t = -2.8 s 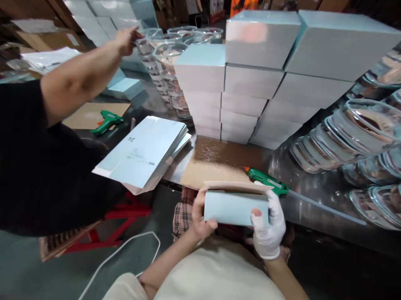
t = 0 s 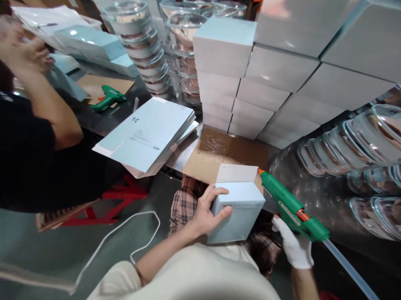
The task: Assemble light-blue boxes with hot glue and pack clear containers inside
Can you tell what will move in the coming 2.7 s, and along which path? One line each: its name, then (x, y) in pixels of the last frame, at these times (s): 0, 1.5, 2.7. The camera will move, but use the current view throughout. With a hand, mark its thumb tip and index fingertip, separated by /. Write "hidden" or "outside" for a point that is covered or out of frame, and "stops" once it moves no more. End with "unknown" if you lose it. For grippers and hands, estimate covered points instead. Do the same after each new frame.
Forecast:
light-blue cardboard box: (237, 208) (236, 223) (227, 27)
green hot glue gun: (291, 210) (271, 180) (271, 180)
left hand: (230, 207)/(226, 193) (227, 201)/(225, 197) (208, 54)/(199, 53)
right hand: (274, 216)/(274, 216) (259, 208)/(258, 200) (226, 17)/outside

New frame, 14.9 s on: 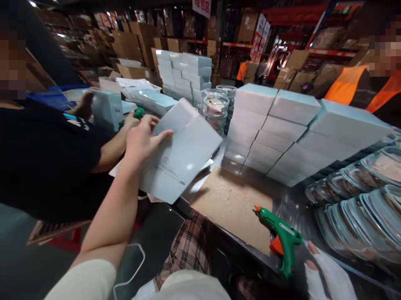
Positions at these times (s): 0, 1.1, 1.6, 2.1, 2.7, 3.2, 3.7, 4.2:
light-blue cardboard box: (179, 152) (221, 273) (232, 255) (250, 272) (225, 250) (216, 243) (229, 248) (227, 246)
green hot glue gun: (281, 232) (281, 232) (281, 232) (281, 232) (281, 232) (281, 232) (277, 230) (290, 221)
left hand: (174, 136)/(163, 128) (221, 262)/(227, 249) (218, 273)/(222, 234) (229, 292)/(233, 266) (211, 258)/(211, 245) (208, 241)/(206, 232) (220, 251)/(217, 237) (222, 236)/(218, 228)

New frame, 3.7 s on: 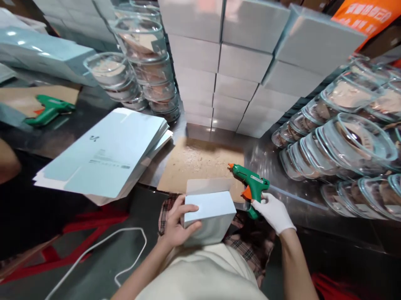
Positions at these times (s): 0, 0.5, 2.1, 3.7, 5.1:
light-blue cardboard box: (209, 214) (205, 215) (211, 216) (237, 210) (233, 215)
green hot glue gun: (252, 182) (260, 175) (258, 188) (236, 175) (236, 175)
left hand: (200, 221)/(196, 209) (198, 209)/(195, 201) (205, 211)/(201, 200) unknown
right hand: (251, 201)/(256, 200) (258, 194)/(265, 194) (252, 193)/(246, 196) (260, 235)/(256, 233) unknown

